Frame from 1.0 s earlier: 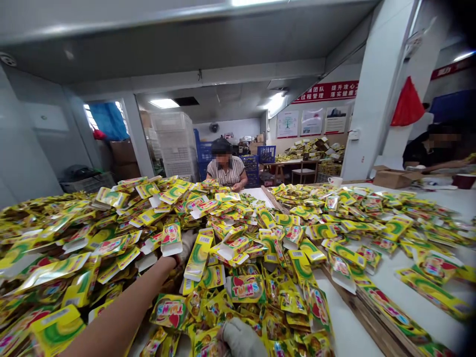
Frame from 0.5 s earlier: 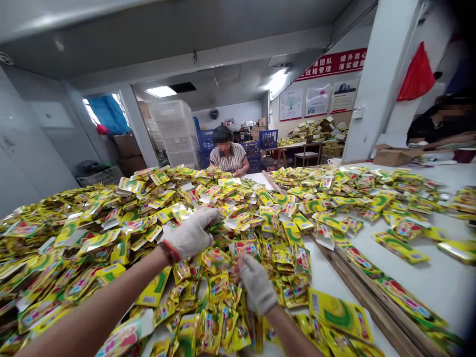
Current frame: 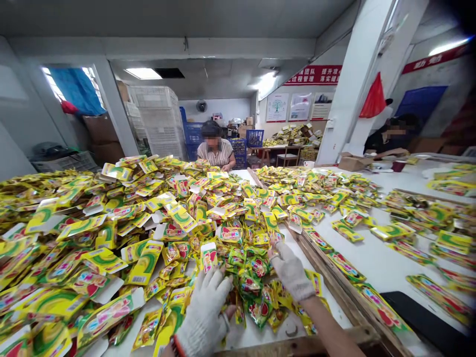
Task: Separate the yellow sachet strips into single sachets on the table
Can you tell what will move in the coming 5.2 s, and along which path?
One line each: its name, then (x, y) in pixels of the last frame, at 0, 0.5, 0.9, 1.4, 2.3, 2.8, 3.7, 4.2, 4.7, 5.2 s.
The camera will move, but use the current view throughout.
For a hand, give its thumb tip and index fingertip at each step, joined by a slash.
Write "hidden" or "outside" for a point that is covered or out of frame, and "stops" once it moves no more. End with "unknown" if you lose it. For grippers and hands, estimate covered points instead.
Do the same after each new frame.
yellow printed carton: hidden (156, 326) (156, 326) (156, 326) (156, 326) (156, 326) (156, 316) (173, 340) (195, 335) (209, 338)
bunch of yellow and green sachets: hidden (261, 296) (237, 324) (231, 320) (233, 317) (230, 321) (235, 319) (228, 315) (241, 305) (239, 326)
left hand: (231, 311)/(235, 281) (218, 297)/(216, 275) (230, 319)/(226, 332) (186, 294)/(194, 280) (213, 326)/(212, 323) (209, 326)/(209, 332) (170, 338)/(162, 307) (181, 330)/(191, 318) outside/(195, 312) outside/(204, 318)
right hand: (268, 251)/(267, 244) (257, 286)/(254, 276) (235, 327)/(233, 317) (231, 323)/(228, 307) (237, 312)/(239, 302) (234, 318)/(237, 309) (233, 318)/(234, 304) (225, 312)/(220, 298) (238, 301)/(236, 296) (239, 322)/(238, 326)

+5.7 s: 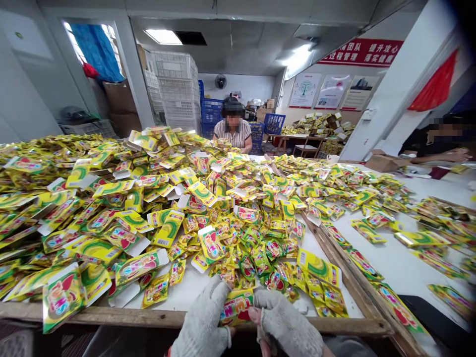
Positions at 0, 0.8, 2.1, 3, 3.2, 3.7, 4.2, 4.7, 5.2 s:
yellow printed carton: (238, 307) (389, 216) hidden hidden hidden hidden hidden hidden hidden
yellow printed carton: (210, 244) (210, 244) (210, 244) (224, 277) (231, 282) (240, 292) (240, 284) (239, 284) (244, 284)
bunch of yellow and green sachets: hidden hidden (237, 296) (253, 270) (252, 279) hidden hidden hidden hidden
left hand: (223, 328)/(227, 285) (220, 277)/(220, 264) (237, 292)/(230, 284) (212, 298)/(217, 259) (221, 298)/(227, 268) (223, 312)/(234, 277) (242, 293)/(229, 263) (244, 298)/(240, 282) (242, 285)/(238, 276)
right hand: (248, 307)/(245, 321) (300, 258)/(289, 256) (241, 303)/(242, 292) (255, 267)/(251, 260) (253, 273)/(247, 267) (250, 287)/(254, 295) (243, 286)/(242, 295) (244, 292)/(246, 302) (252, 285)/(263, 295)

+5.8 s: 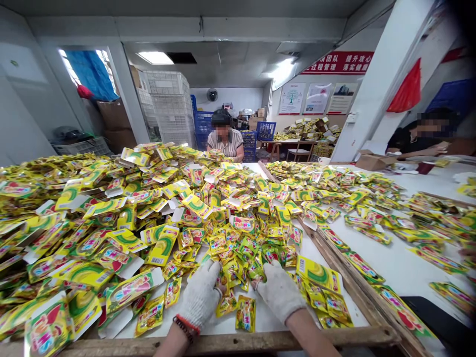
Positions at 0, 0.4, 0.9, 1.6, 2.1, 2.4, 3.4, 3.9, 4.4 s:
yellow printed carton: (206, 260) (206, 260) (206, 260) (208, 282) (222, 304) (229, 313) (222, 310) (238, 312) (357, 210)
bunch of yellow and green sachets: (257, 273) (254, 283) (243, 304) (236, 295) (250, 294) (254, 303) hidden hidden hidden
left hand: (216, 285)/(220, 269) (220, 282)/(214, 291) (231, 286)/(228, 295) (215, 293)/(216, 264) (219, 317)/(224, 282) (227, 323)/(226, 291) (227, 317)/(222, 289) (233, 330)/(235, 296) (209, 292)/(206, 273)
right hand: (259, 278)/(262, 279) (262, 281)/(266, 284) (243, 300)/(239, 291) (237, 292)/(232, 292) (246, 284)/(245, 282) (250, 298)/(246, 288) (258, 294)/(252, 294) (240, 309)/(243, 313) (317, 256)/(312, 252)

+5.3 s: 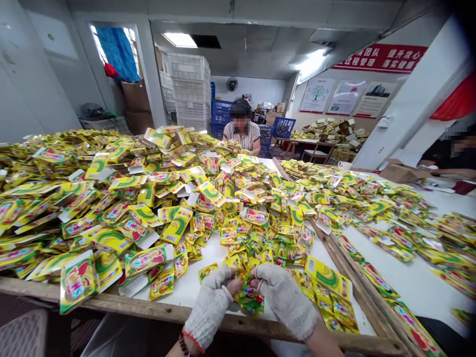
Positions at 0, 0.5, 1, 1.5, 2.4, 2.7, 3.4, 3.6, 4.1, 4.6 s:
yellow printed carton: (149, 261) (149, 261) (199, 274) (239, 295) (242, 300) (241, 292) (250, 283) (345, 224) hidden hidden
bunch of yellow and green sachets: (247, 289) (248, 280) (249, 273) (250, 280) hidden hidden hidden hidden hidden hidden
left hand: (245, 281)/(241, 274) (200, 270)/(202, 252) (193, 285)/(197, 258) (230, 307)/(238, 277) (227, 313)/(241, 278) (228, 303)/(239, 274) (243, 284)/(237, 268) (242, 264)/(238, 256) (250, 245)/(259, 232) (222, 233)/(220, 228)

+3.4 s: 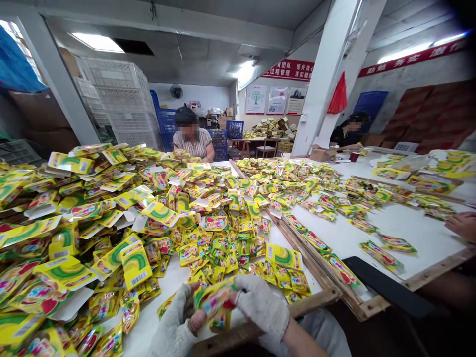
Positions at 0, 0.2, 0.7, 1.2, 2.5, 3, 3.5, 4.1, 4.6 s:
yellow printed carton: (217, 297) (285, 210) hidden hidden hidden hidden hidden hidden hidden
yellow printed carton: (136, 266) (136, 266) (136, 266) (136, 266) (136, 266) (138, 259) (199, 297) (201, 308) (208, 310)
bunch of yellow and green sachets: hidden hidden hidden (247, 252) (207, 302) (218, 300) (230, 279) (218, 297) (222, 298)
left hand: (204, 305)/(200, 288) (202, 282)/(200, 275) (214, 256)/(221, 239) (182, 254)/(180, 249) (209, 305)/(207, 302) (147, 266)/(124, 254) (187, 315)/(189, 283) (193, 327)/(197, 292) (197, 329)/(206, 293)
right hand: (230, 292)/(241, 298) (277, 244)/(271, 247) (249, 249)/(252, 242) (242, 259)/(242, 254) (215, 297)/(210, 283) (216, 294)/(215, 288) (230, 274)/(229, 265) (220, 291)/(212, 287) (223, 294)/(219, 294)

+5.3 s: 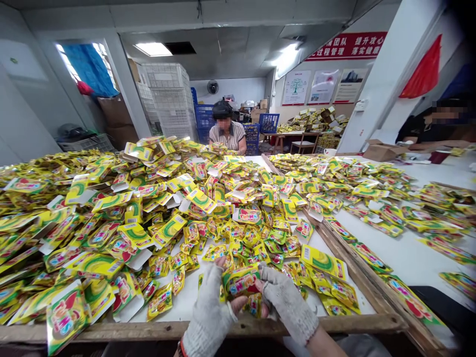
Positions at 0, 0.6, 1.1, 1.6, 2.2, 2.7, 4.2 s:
yellow printed carton: (242, 283) (238, 287) (235, 292) (239, 290) (215, 304) (206, 319) (234, 279)
left hand: (240, 293)/(226, 261) (244, 298)/(235, 280) (243, 292)/(235, 288) unknown
right hand: (250, 277)/(248, 285) (252, 284)/(250, 282) (252, 288)/(248, 294) (259, 304)/(248, 299) (267, 319)/(258, 299) (237, 306)/(227, 300) (248, 308)/(242, 292)

